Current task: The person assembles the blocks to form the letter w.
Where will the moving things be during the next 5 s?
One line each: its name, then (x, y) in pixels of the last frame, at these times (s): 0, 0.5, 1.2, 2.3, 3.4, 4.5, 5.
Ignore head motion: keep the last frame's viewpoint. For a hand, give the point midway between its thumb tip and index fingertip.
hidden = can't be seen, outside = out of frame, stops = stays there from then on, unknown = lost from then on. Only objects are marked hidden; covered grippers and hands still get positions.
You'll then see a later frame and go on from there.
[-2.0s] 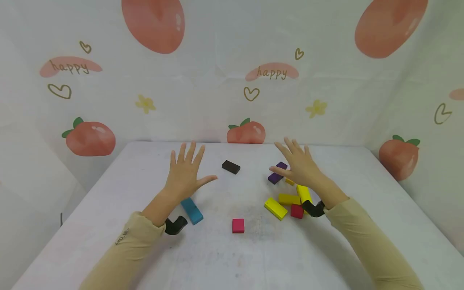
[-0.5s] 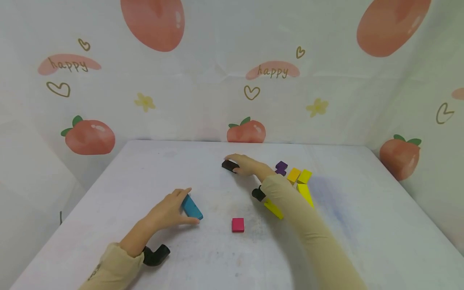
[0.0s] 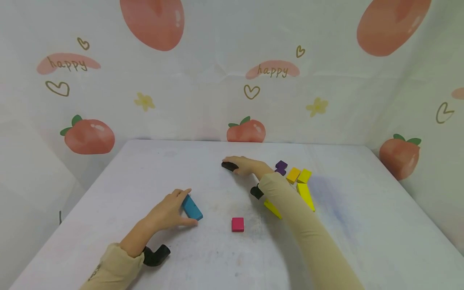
blue block: (191, 207) (192, 207) (199, 200) (212, 192) stops
dark brown block: (230, 166) (230, 165) (230, 165) (230, 165) (230, 165) (215, 169) (208, 171)
left hand: (191, 208) (192, 208) (199, 200) (211, 193) (212, 200) stops
right hand: (226, 167) (226, 166) (226, 166) (225, 167) (225, 167) (208, 169) (200, 172)

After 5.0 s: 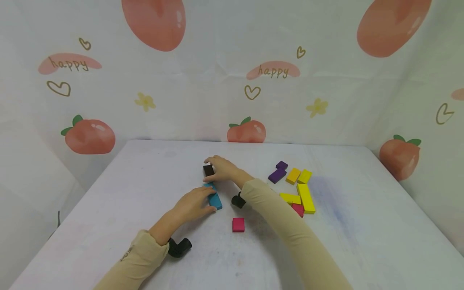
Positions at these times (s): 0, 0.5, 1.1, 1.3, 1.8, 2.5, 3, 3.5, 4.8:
right hand: (201, 172) (198, 175) (201, 172) (202, 173) (201, 174) (205, 172) (219, 174) (229, 190) (235, 227)

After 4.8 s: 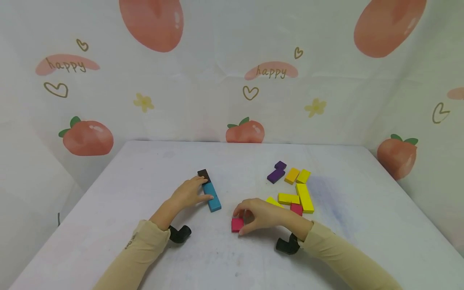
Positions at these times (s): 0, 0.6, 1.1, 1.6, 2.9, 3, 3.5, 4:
red square block: (237, 225) (237, 225) (237, 225) (235, 217) (226, 213) stops
right hand: (234, 227) (234, 229) (234, 228) (231, 220) (222, 216) stops

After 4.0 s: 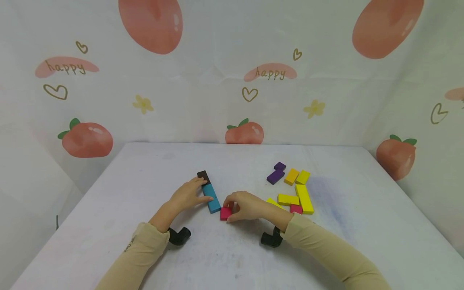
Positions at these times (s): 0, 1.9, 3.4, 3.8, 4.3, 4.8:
yellow rectangular block: (273, 204) (273, 204) (273, 208) (267, 205) (259, 201) (254, 199)
right hand: (222, 217) (263, 200) (271, 210) (265, 208) (257, 203) (252, 200)

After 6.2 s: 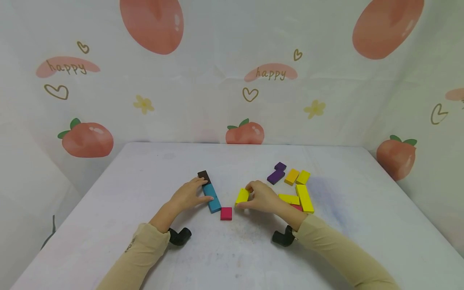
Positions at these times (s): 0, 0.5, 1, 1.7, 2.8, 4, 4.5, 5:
right hand: (239, 199) (238, 202) (237, 203) (239, 205) (239, 203) (274, 174) stops

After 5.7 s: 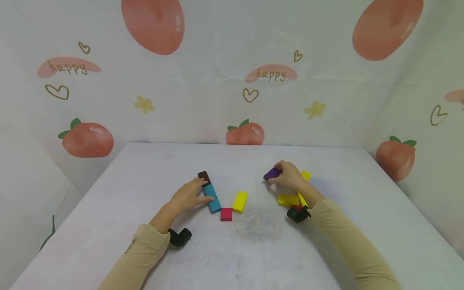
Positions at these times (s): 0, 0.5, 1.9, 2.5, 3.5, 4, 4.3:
long purple block: (272, 174) (268, 176) (251, 181) (248, 184) stops
right hand: (270, 175) (265, 176) (248, 183) (245, 184) stops

